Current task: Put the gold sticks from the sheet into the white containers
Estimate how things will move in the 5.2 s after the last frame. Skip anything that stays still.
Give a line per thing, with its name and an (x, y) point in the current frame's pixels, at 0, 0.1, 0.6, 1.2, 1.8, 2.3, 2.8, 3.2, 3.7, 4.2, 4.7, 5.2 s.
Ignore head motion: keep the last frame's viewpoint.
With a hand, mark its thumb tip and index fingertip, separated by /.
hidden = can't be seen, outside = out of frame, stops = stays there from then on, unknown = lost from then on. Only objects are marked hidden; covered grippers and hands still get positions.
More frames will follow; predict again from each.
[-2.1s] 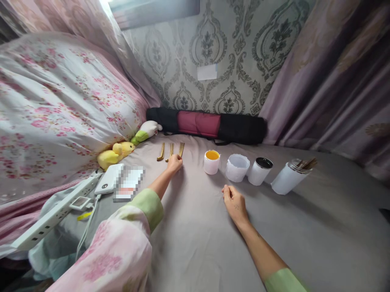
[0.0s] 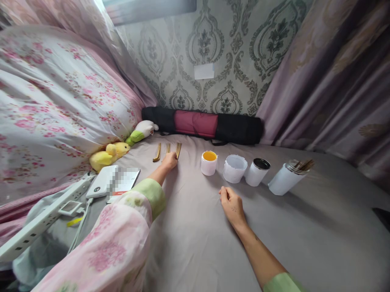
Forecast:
gold stick with bent tip: hidden hidden hidden hidden hidden (183, 152) (185, 157) (188, 162) (193, 168) (196, 171) (193, 167) (206, 166)
left hand: (176, 160)/(177, 159) (176, 160)/(177, 159) (176, 160)/(177, 159) (177, 159)/(177, 159) (178, 158)/(179, 158) (185, 157)/(183, 157) (187, 162)/(186, 162) (192, 168)/(193, 167) (201, 178)/(202, 175) (204, 181)/(206, 179) (204, 183)/(206, 179) (211, 189)/(215, 182)

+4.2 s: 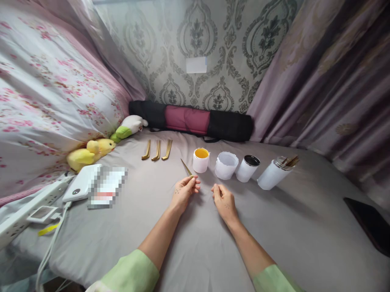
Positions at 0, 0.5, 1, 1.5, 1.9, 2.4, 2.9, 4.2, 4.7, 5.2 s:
gold stick with bent tip: (188, 169) (185, 165) (198, 163) (214, 166) (222, 173) (226, 178) (228, 179) (230, 179) (231, 180) (234, 183)
left hand: (196, 179)/(198, 177) (196, 180)/(198, 176) (203, 186)/(208, 180) (206, 191)/(212, 185) (206, 193)/(212, 187) (207, 195)/(212, 191) (207, 195)/(211, 191) (214, 197)/(215, 194) (215, 198)/(218, 195) (217, 203)/(221, 200)
right hand: (215, 185)/(212, 192) (216, 186)/(212, 192) (218, 185)/(212, 188) (220, 185)/(214, 186) (220, 186)/(217, 183) (222, 186)/(218, 181) (222, 185)/(219, 182) (225, 183)/(222, 183) (227, 183)/(223, 183) (233, 184)/(229, 183)

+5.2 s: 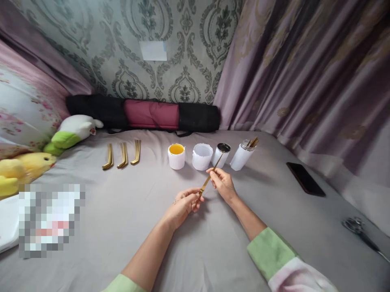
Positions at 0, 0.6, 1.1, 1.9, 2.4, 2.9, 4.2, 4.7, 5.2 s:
gold stick with bent tip: (212, 171) (214, 173) (214, 172) (234, 143) (244, 128) (232, 134) (225, 143) stops
left hand: (199, 195)/(203, 191) (200, 196)/(203, 192) (200, 196)/(202, 191) (191, 188)/(195, 185) (189, 186)/(192, 184) stops
right hand: (211, 173)/(207, 172) (229, 154)/(223, 156) (227, 152)/(224, 156) (257, 120)/(254, 126) (264, 103)/(258, 109) (241, 116)/(238, 120) (227, 133)/(223, 136) (227, 133)/(223, 134) (229, 132)/(224, 133)

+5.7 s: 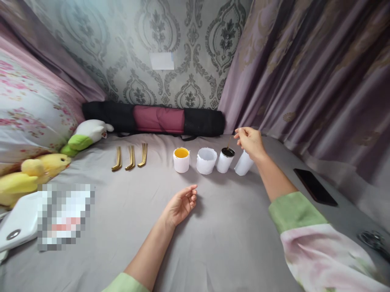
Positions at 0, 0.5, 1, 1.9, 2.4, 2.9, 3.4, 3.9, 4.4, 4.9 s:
left hand: (193, 189)/(196, 187) (193, 189)/(195, 186) (192, 188)/(195, 187) (157, 166)/(157, 166) (142, 163)/(144, 161) stops
right hand: (240, 129)/(235, 132) (242, 141)/(236, 148) (210, 172)/(207, 180) (201, 183)/(200, 192) stops

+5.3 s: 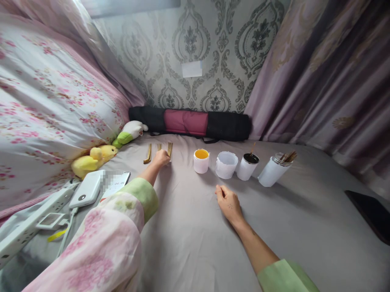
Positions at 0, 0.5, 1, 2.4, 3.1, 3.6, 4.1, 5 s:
gold stick with bent tip: hidden (174, 152) (178, 160) (184, 171) (194, 168) (211, 167) (224, 175) (225, 181)
left hand: (169, 160)/(170, 159) (177, 158)/(175, 158) (181, 165)/(180, 165) (196, 180)/(199, 178) (204, 188)/(208, 183) (209, 194)/(216, 190) (213, 200)/(219, 198) (212, 200)/(216, 204)
right hand: (219, 187)/(217, 196) (218, 188)/(217, 195) (219, 188)/(217, 196) (215, 190)/(215, 196) (218, 189)/(215, 194) (222, 188)/(218, 187) (225, 189)/(221, 184) (221, 187)/(219, 184)

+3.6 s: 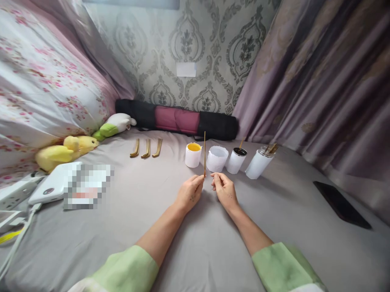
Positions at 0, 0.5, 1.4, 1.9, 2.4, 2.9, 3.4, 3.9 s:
gold stick with bent tip: (205, 156) (217, 164) (218, 170) (218, 168) (220, 167) (220, 170) stops
left hand: (204, 182)/(210, 179) (207, 188)/(212, 187) (206, 189)/(209, 193) (210, 191)/(213, 189) (211, 192)/(213, 186) (214, 194)/(215, 188) stops
right hand: (216, 175)/(211, 176) (219, 176)/(214, 173) (215, 175)/(212, 173) (216, 173)/(213, 173) (217, 172)/(214, 173) (217, 174)/(215, 174) (222, 167)/(219, 168) (233, 152)/(229, 157)

